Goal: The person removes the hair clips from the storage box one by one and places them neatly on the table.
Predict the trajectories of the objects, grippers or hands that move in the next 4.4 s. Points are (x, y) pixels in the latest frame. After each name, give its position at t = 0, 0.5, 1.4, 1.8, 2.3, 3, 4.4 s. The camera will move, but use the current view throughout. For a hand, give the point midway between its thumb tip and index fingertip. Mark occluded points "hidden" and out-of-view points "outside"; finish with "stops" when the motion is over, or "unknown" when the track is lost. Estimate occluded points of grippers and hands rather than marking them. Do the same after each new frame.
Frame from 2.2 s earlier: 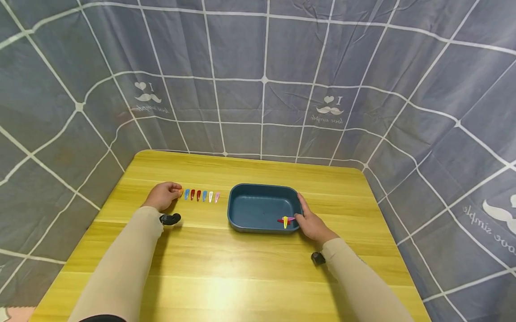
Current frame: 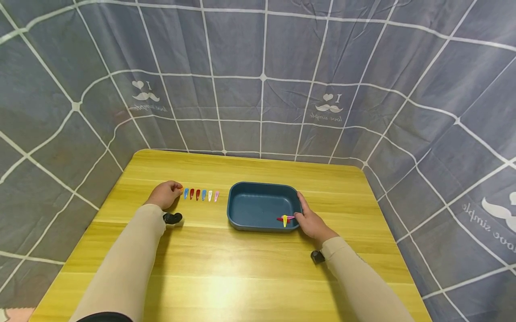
left hand: (178, 190) (177, 190) (199, 168) (232, 174) (261, 185) (280, 190) (289, 203)

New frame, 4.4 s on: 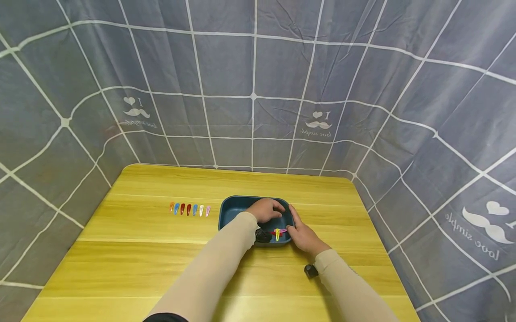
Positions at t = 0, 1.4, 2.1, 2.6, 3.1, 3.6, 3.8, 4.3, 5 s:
yellow hair clip: (277, 234) (280, 234) (279, 235) (279, 236) (280, 236) (279, 233) (278, 231) (275, 226) (265, 215)
left hand: (282, 215) (279, 235) (279, 234) (277, 235) (277, 235) (276, 233) (275, 232) (271, 224) (261, 213)

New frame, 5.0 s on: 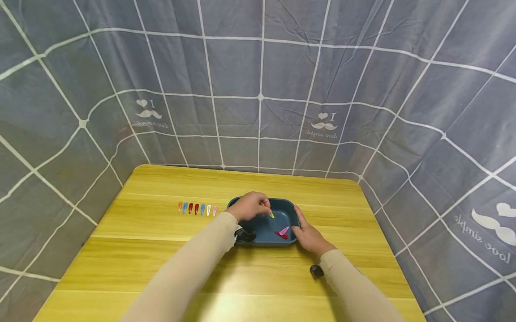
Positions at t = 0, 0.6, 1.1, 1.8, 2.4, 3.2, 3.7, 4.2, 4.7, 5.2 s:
yellow hair clip: (271, 215) (257, 205) (239, 199) (215, 194) (192, 190) (172, 194) (173, 201) stops
left hand: (267, 212) (253, 203) (237, 193) (214, 190) (190, 188) (168, 194) (170, 199) stops

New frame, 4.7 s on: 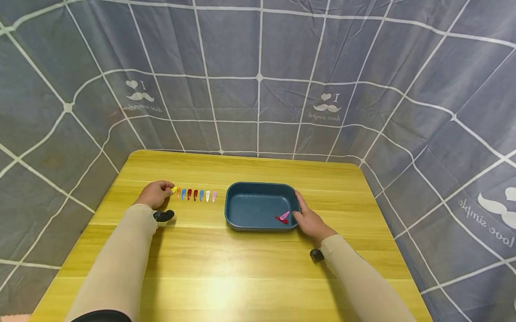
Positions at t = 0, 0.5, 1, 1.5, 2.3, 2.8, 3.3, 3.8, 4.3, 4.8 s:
left hand: (169, 189) (169, 190) (169, 190) (170, 190) (179, 172) (205, 168) (220, 171) (235, 175) (250, 180) (261, 185)

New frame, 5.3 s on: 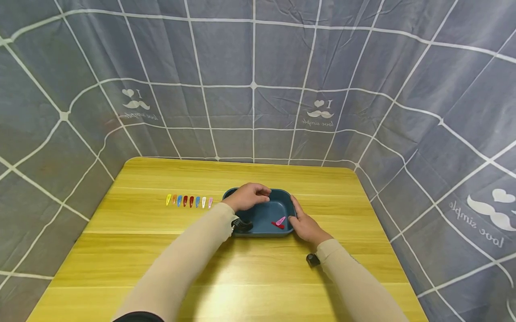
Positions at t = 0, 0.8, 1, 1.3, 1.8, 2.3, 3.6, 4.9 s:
pink hair clip: (281, 221) (281, 221) (281, 221) (281, 221) (282, 220) (282, 221) (281, 218) (270, 197)
left hand: (267, 196) (278, 209) (280, 211) (282, 215) (282, 220) (281, 222) (278, 220) (271, 199)

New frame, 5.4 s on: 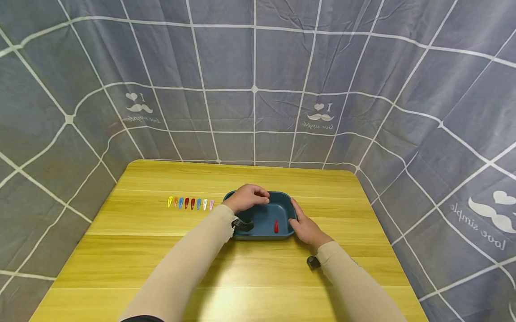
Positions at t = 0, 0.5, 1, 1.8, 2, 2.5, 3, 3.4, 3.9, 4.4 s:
pink hair clip: (265, 199) (263, 197) (258, 193) (243, 184) (235, 183) (209, 179) (180, 183) (165, 189) (162, 197) (163, 198)
left hand: (267, 199) (262, 197) (257, 194) (242, 185) (235, 183) (209, 178) (178, 182) (164, 188) (159, 196) (160, 198)

